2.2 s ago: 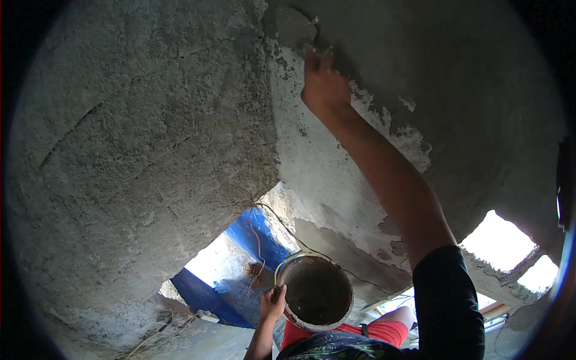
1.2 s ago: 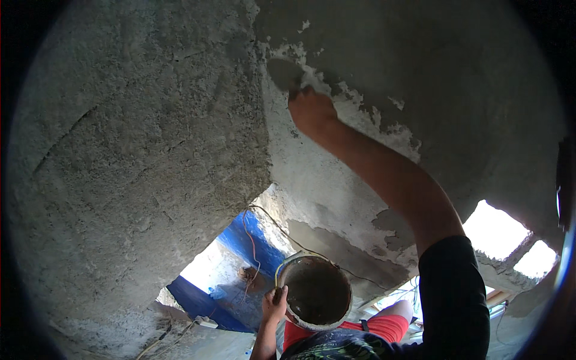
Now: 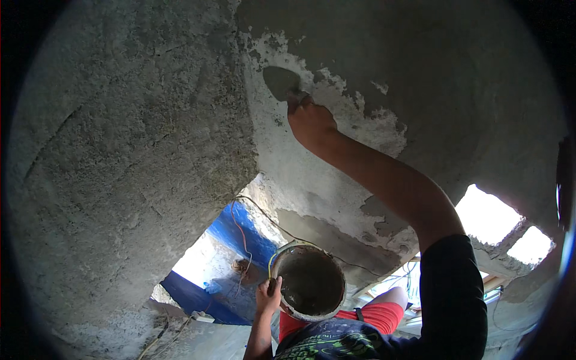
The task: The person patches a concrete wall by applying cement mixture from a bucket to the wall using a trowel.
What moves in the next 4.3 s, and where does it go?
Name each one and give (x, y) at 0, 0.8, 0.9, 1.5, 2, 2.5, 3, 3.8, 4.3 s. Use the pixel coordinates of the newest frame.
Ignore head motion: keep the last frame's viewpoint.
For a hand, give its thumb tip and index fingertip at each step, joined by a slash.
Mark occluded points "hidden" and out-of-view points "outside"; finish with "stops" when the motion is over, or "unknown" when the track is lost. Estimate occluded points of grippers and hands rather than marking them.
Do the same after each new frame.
round cement bucket with yellow handle: (308, 282) (309, 281) (314, 281) (314, 281) (315, 281) (302, 286) (302, 277) (301, 283) (291, 284)
pointed metal trowel: (286, 87) (296, 17) (298, 13) (320, 25) (314, 20) (343, 231) (370, 286) (333, 169) (356, 153)
left hand: (280, 278)/(275, 288) (282, 278)/(276, 288) (286, 277)/(280, 286) (285, 277)/(280, 286) (287, 276)/(281, 282) (273, 285)/(268, 289) (273, 269)/(269, 265) (271, 282)/(266, 281) (261, 285)/(258, 283)
right hand: (304, 114)/(299, 90) (314, 54)/(310, 45) (306, 47)/(304, 43) (329, 65)/(326, 47) (317, 58)/(318, 49) (352, 253)/(351, 248) (377, 303)/(366, 302) (347, 213)/(352, 199) (349, 192)/(356, 184)

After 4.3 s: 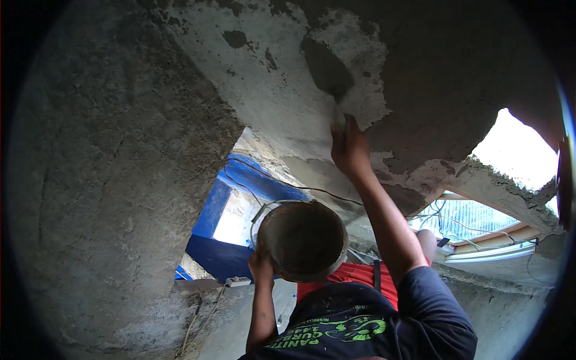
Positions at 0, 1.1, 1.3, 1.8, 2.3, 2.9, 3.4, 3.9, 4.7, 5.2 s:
round cement bucket with yellow handle: (301, 241) (331, 243) (330, 245) (323, 248) (322, 249) (319, 230) (318, 234) (313, 235) stops
pointed metal trowel: (332, 79) (349, 252) (333, 260) (322, 256) (320, 260) (333, 254) (231, 113) outside outside outside
left hand: (269, 249)/(268, 245) (303, 240)/(300, 246) (301, 244)/(298, 250) (289, 248)/(291, 249) (288, 250)/(290, 249) (281, 246)/(282, 247) (281, 235)/(284, 237) (279, 240)/(283, 248) stops
right hand: (335, 129)/(344, 116) (375, 251)/(370, 242) (353, 255)/(350, 252) (335, 260)/(350, 265) (335, 269)/(345, 273) (364, 263)/(358, 272) (278, 143)/(271, 122) (169, 21)/outside (174, 0)/outside (184, 2)/outside

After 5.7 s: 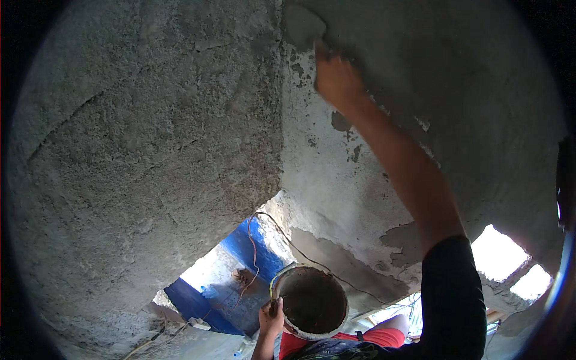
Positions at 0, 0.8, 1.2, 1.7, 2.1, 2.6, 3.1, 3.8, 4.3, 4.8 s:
round cement bucket with yellow handle: (311, 301) (315, 301) (312, 303) (310, 303) (308, 304) (308, 310) (317, 309) (332, 314) stops
pointed metal trowel: (307, 30) (334, 36) (324, 55) (330, 159) (347, 183) (364, 205) (374, 307) (328, 319) (319, 318) (319, 314)
left hand: (282, 299)/(280, 308) (287, 298)/(283, 307) (282, 300)/(280, 309) (280, 301)/(276, 310) (279, 301)/(275, 307) (282, 305)/(275, 309) (290, 303)/(285, 305) (308, 306)/(303, 311) (301, 309)/(300, 301) (301, 306)/(299, 310)
right hand: (328, 74)/(325, 45) (353, 77)/(348, 53) (350, 102)/(343, 73) (345, 194)/(342, 168) (357, 228)/(364, 208) (361, 245)/(368, 226) (373, 329)/(371, 331) (349, 325)/(349, 324) (330, 332)/(338, 336) (337, 326)/(336, 336)

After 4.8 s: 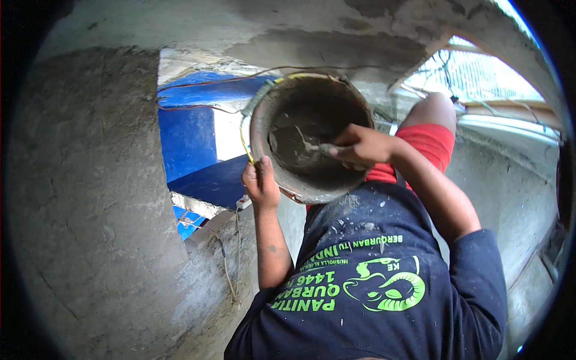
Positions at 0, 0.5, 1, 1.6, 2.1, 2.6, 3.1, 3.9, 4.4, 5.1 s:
round cement bucket with yellow handle: (311, 138) (304, 136) (287, 128) (284, 127) (285, 129) (286, 129) (280, 132) (286, 129) (285, 128) (294, 133)
pointed metal trowel: (300, 147) (317, 58) hidden hidden hidden hidden hidden hidden hidden hidden
left hand: (263, 157)/(270, 158) (260, 153)/(268, 160) (251, 148)/(261, 154) (250, 146)/(260, 152) (253, 143)/(263, 153) (256, 148)/(264, 155) (252, 147)/(261, 157) (254, 147)/(262, 157) (254, 144)/(263, 155) (259, 149)/(265, 160)
right hand: (332, 152)/(344, 163) (373, 110)/(345, 100) unknown

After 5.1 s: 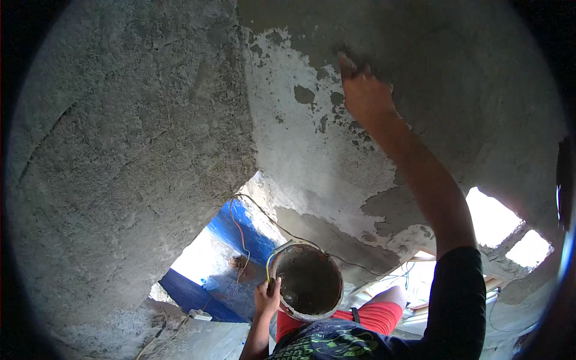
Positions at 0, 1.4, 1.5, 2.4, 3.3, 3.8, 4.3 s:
pointed metal trowel: (330, 45) (307, 79) (304, 92) (351, 290) (332, 294) (352, 304) (367, 275)
left hand: (280, 279)/(274, 290) (278, 281)/(272, 288) (276, 282)/(270, 289) (270, 272)/(266, 270) (274, 270)/(272, 272) (263, 270)/(261, 266) (271, 285)/(270, 290)
right hand: (354, 87)/(349, 63) (315, 125)/(313, 96) (316, 141)/(316, 112) (358, 313)/(353, 310) (346, 315)/(350, 306) (365, 324)/(366, 317) (383, 302)/(385, 291)

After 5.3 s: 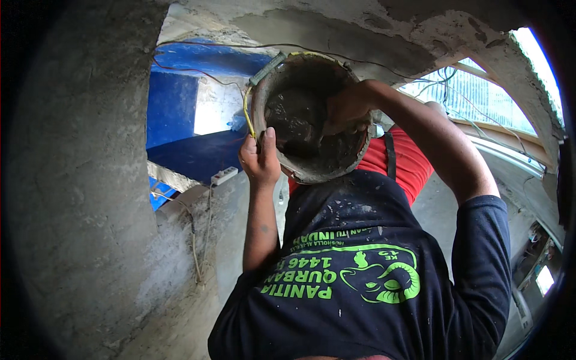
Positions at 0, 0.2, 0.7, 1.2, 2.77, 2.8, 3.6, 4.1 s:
round cement bucket with yellow handle: (310, 119) (310, 116) (296, 111) (288, 102) (283, 108) (285, 106) (290, 97) (310, 91)
pointed metal trowel: (320, 135) (299, 132) (337, 92) hidden hidden hidden (372, 93) (367, 100)
left hand: (269, 129)/(270, 132) (265, 129)/(269, 136) (253, 121)/(259, 129) (242, 119)/(253, 127) (249, 121)/(255, 131) (251, 120)/(256, 130) (255, 111)/(253, 115) (275, 91)/(268, 96)
right hand: (330, 130)/(344, 133) (327, 124)/(332, 137) (388, 109)/(357, 121) unknown

